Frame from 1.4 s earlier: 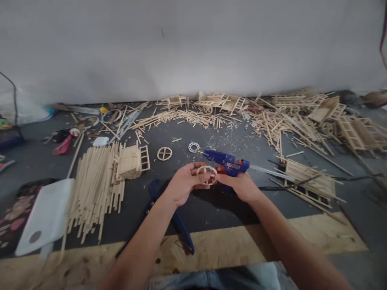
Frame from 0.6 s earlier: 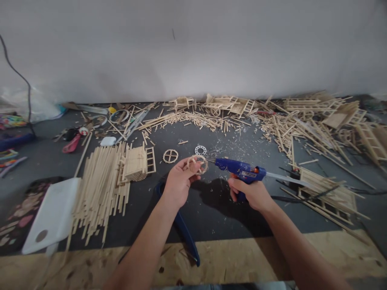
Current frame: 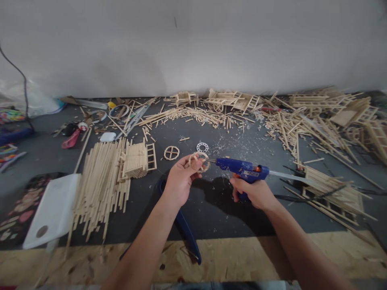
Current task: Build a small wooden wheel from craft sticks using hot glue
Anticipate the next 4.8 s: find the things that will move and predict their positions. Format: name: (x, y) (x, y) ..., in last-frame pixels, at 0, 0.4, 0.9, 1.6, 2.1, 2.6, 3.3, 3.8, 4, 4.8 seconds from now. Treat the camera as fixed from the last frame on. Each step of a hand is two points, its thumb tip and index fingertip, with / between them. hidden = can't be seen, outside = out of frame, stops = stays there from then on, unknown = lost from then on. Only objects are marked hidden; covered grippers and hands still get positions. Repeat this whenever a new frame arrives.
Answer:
small wooden spoked wheel: (200, 162) (199, 162) (201, 164) (214, 172) (218, 175) (217, 174) (215, 173) (218, 172) (219, 173) (221, 175)
blue hot glue gun: (243, 169) (243, 170) (245, 156) stops
left hand: (202, 160)/(200, 155) (202, 160)/(200, 157) (205, 162)/(203, 158) (220, 173)/(215, 166) (224, 175)/(220, 169) (222, 174)/(218, 168) (220, 172)/(216, 167) (224, 173)/(219, 167) (225, 174)/(221, 168) (225, 176)/(218, 166)
right hand: (228, 179)/(237, 184) (228, 181)/(236, 187) (243, 158)/(240, 165) (236, 175)/(233, 171) (225, 180)/(226, 185) (224, 180)/(226, 183) (222, 178)/(224, 182) (225, 173)/(225, 174) (225, 173)/(224, 173) (226, 175)/(220, 172)

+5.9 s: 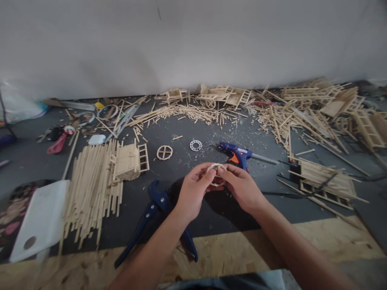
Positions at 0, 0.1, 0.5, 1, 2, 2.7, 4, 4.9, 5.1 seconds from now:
small wooden spoked wheel: (217, 174) (217, 174) (217, 174) (217, 174) (208, 168) (210, 167) (219, 174) stops
left hand: (217, 170)/(215, 166) (216, 170)/(215, 166) (217, 171)/(215, 167) (217, 172)/(215, 168) (205, 165)/(203, 164) (207, 167)/(204, 164) (219, 176)/(216, 166) stops
right hand: (218, 169)/(216, 173) (218, 169)/(216, 173) (219, 169)/(218, 173) (219, 168)/(219, 173) (233, 164)/(228, 159) (216, 174)/(216, 167) (220, 169)/(220, 177) (220, 170)/(220, 177) (219, 170)/(217, 173)

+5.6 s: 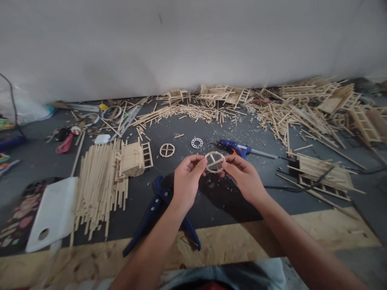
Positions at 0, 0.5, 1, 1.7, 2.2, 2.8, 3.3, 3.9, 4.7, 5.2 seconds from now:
small wooden spoked wheel: (214, 162) (204, 154) (205, 155) (199, 154) (201, 153) (201, 153) (201, 154) (202, 153) (201, 151) (205, 152)
blue hot glue gun: (238, 149) (238, 149) (239, 148) (254, 143) (239, 164) (237, 164) (236, 165) (252, 159) (244, 165) (241, 166)
left hand: (207, 161)/(205, 160) (196, 155)/(194, 150) (197, 156)/(195, 152) (195, 155)/(193, 155) (197, 156)/(195, 157) (198, 157)/(197, 157) (198, 156)/(197, 157) (194, 156)/(196, 154) (198, 157)/(199, 155) (202, 159)/(202, 156)
right hand: (221, 164)/(220, 164) (274, 140)/(270, 142) (237, 159)/(242, 160) (240, 155)/(238, 153) (223, 171)/(228, 181) (225, 171)/(229, 182) (225, 173)/(230, 184) (234, 165)/(237, 168) (229, 170)/(232, 177) (228, 172)/(231, 178)

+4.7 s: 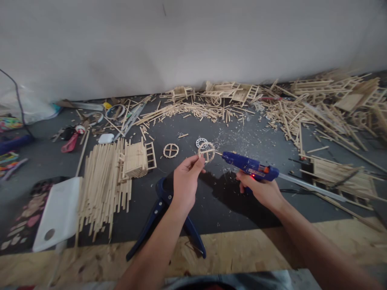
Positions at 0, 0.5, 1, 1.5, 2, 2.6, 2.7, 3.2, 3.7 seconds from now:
small wooden spoked wheel: (206, 152) (211, 153) (210, 154) (211, 154) (210, 153) (152, 138) (139, 138) (117, 135) (201, 155)
blue hot glue gun: (252, 168) (249, 168) (248, 169) (250, 169) (250, 168) (270, 148) (272, 147) (268, 148) (268, 153)
left hand: (203, 158)/(204, 156) (207, 160)/(208, 158) (209, 161)/(208, 159) (208, 161)/(208, 158) (207, 159)/(207, 157) (154, 143)/(153, 147) (140, 143)/(139, 148) (112, 149)/(111, 153) (195, 184)/(195, 179)
right hand: (236, 172)/(239, 180) (235, 174)/(238, 181) (235, 175)/(239, 184) (236, 175)/(240, 183) (237, 174)/(240, 184) (261, 152)/(259, 153) (264, 149)/(262, 151) (277, 148)/(264, 153) (241, 192)/(233, 159)

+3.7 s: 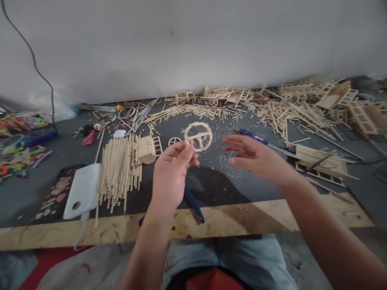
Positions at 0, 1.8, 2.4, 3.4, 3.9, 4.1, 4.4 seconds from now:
small wooden spoked wheel: (198, 136) (204, 167) (200, 164) stops
short wooden stick: (185, 130) (185, 130) (185, 130) (187, 130) (197, 125) (215, 131) (226, 144)
left hand: (194, 147)/(194, 145) (199, 165)/(201, 166) (195, 160)/(197, 160) (187, 131)/(187, 131) (197, 125)/(198, 128) (214, 132)/(215, 133) (230, 148)/(229, 148)

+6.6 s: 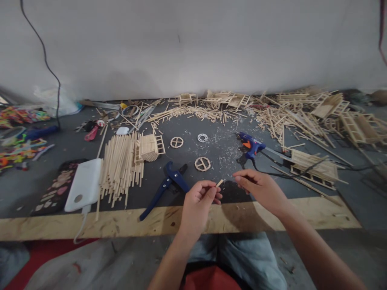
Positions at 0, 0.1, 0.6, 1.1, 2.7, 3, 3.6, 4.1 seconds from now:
short wooden stick: (219, 184) (220, 185) (216, 183) (211, 173) (211, 170) (213, 172) (226, 172) (224, 176)
dark blue cutting pliers: (172, 178) (172, 178) (172, 178) (172, 178) hidden (276, 180) (246, 190) (236, 196)
left hand: (217, 188)/(216, 187) (218, 188)/(216, 188) (185, 188)/(186, 184) (161, 195)/(160, 189) (205, 176)/(210, 179) (205, 178)/(209, 182) (220, 181)/(221, 184) (215, 187)/(219, 190)
right hand: (235, 178)/(233, 179) (230, 182)/(229, 188) (218, 185)/(215, 182) (226, 184)/(222, 183) unknown

